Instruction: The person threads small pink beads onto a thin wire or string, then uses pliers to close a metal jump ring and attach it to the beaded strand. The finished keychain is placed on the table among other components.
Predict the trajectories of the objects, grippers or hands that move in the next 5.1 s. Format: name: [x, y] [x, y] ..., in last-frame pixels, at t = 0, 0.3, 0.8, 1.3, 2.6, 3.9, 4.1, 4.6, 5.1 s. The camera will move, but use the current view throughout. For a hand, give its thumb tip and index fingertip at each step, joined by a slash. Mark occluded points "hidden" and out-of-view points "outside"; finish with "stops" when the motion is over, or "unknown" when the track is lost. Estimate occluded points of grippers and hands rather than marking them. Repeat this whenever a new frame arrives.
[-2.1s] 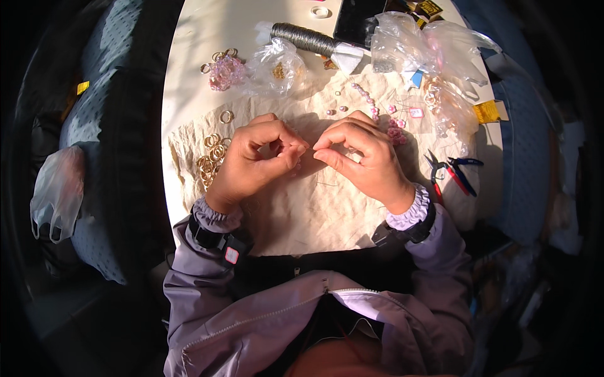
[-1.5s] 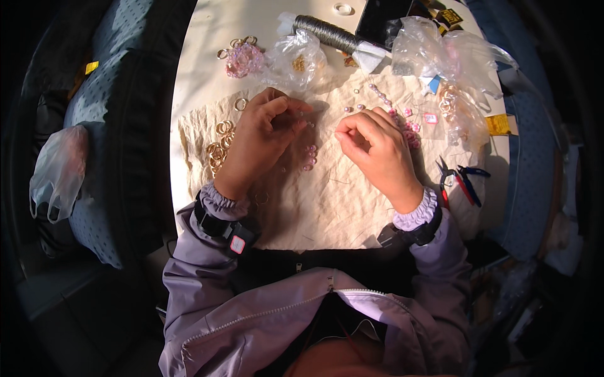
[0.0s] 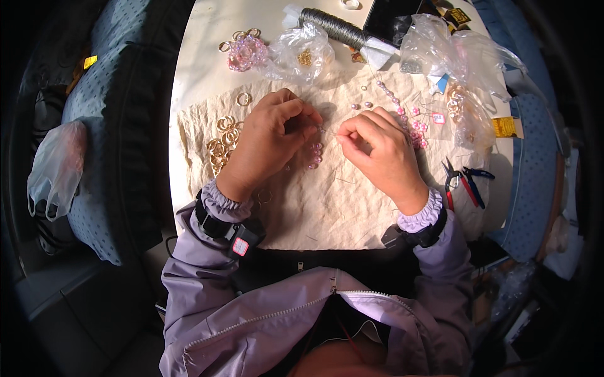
left hand: [311, 130]/[313, 119] [312, 133]/[312, 121] [313, 133]/[310, 122] [311, 134]/[309, 123] [315, 131]/[310, 117] [324, 135]/[321, 127] [318, 129]/[315, 125] [305, 126]/[307, 119] [312, 136]/[311, 126]

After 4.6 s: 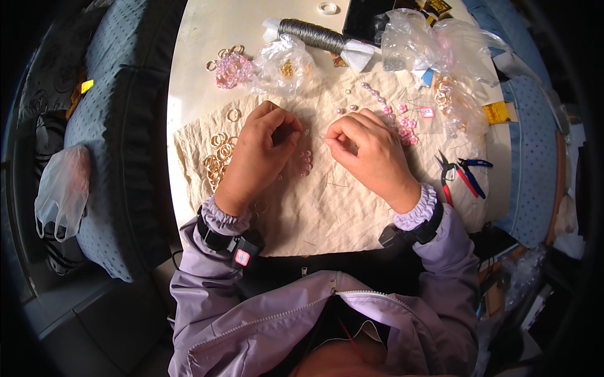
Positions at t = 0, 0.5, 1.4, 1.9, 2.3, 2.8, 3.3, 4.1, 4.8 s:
left hand: [296, 135]/[297, 128] [303, 144]/[301, 134] [299, 141]/[299, 132] [300, 143]/[300, 132] [300, 143]/[299, 134] [303, 143]/[303, 133] [306, 131]/[308, 120] [283, 150]/[287, 141] [296, 146]/[298, 139]

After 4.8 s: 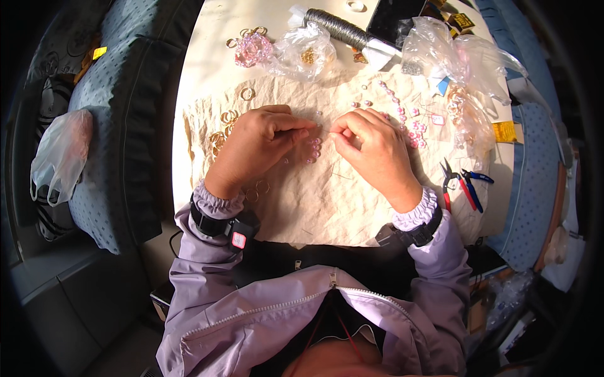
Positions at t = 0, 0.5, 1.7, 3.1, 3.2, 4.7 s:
pink beaded wire strand: [399, 108] [399, 108] [399, 108] [390, 120] [388, 121] [467, 44]
left hand: [305, 133]/[308, 126] [309, 130]/[312, 122] [376, 134]/[371, 126] [399, 78]/[400, 75] [400, 73]/[400, 71] [333, 34]/[335, 8]
right hand: [338, 134]/[343, 132] [340, 133]/[346, 133] [385, 140]/[391, 134] [426, 91]/[414, 93] [424, 90]/[412, 94] [484, 10]/[468, 10]

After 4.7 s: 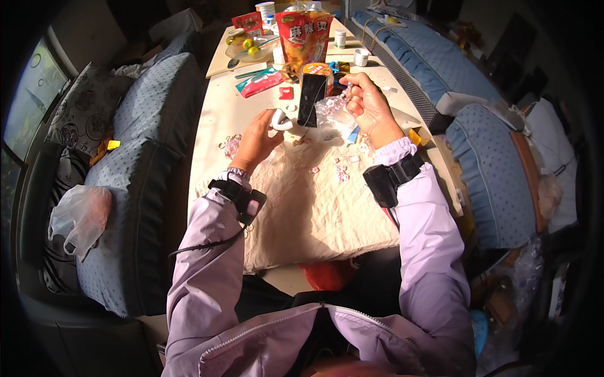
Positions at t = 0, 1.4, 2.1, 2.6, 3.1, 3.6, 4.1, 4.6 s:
pink beaded wire strand: [343, 102] [303, 230] [295, 236] [300, 221] stops
spool of silver wire: [288, 125] [278, 133] stops
left hand: [279, 131]/[277, 114] [289, 205]/[296, 202] [281, 206]/[289, 205] [283, 199]/[291, 197] [283, 204]/[291, 200] [289, 205]/[297, 200] [289, 207]/[294, 203] [298, 210]/[299, 199]
right hand: [346, 73]/[340, 80] [293, 197]/[288, 198] [296, 208]/[292, 213] [305, 202]/[303, 200] [305, 213]/[308, 214] stops

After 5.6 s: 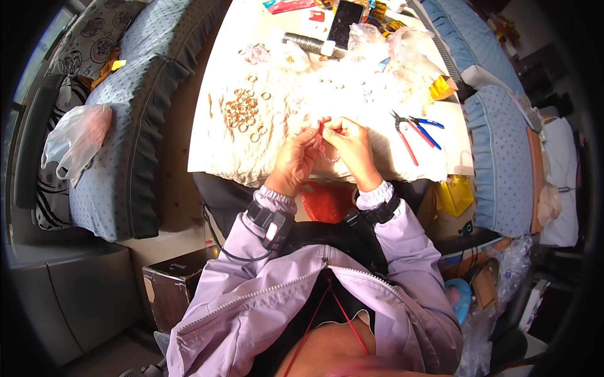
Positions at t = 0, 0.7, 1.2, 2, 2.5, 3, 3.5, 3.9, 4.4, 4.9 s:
pink beaded wire strand: [326, 151] [326, 150] [325, 150] [326, 150] [324, 150] [323, 151] [323, 146] [323, 143] [321, 142] [317, 142]
right hand: [322, 130]/[320, 131] [321, 132]/[322, 131] [320, 129]/[319, 128] [320, 131]/[320, 132] [317, 131]/[318, 133] [315, 126]/[319, 124] [318, 123]/[323, 120] [323, 111]/[324, 111] [327, 107]/[326, 107] [330, 100]/[327, 103]

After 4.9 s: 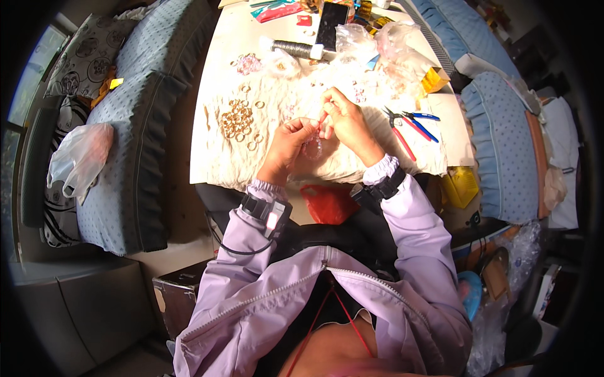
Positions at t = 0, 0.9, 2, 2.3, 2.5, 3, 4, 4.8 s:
pink beaded wire strand: [313, 145] [314, 143] [310, 155] stops
blue-handled wire cutters: [419, 121] [419, 121] [419, 121] [419, 121] [419, 121] [419, 121] [425, 125] [445, 124]
left hand: [314, 123]/[315, 131] [310, 120]/[318, 128] [310, 130]/[316, 136] [312, 133]/[317, 138] [314, 131]/[322, 130] [308, 128]/[312, 130] [303, 125]/[311, 127] [301, 126]/[310, 129]
right hand: [323, 103]/[320, 106] [317, 112]/[320, 114] [321, 121]/[322, 126] [322, 117]/[322, 123] [322, 118]/[324, 122] [317, 122]/[323, 124] [431, 139]/[433, 119] [437, 136]/[450, 115]

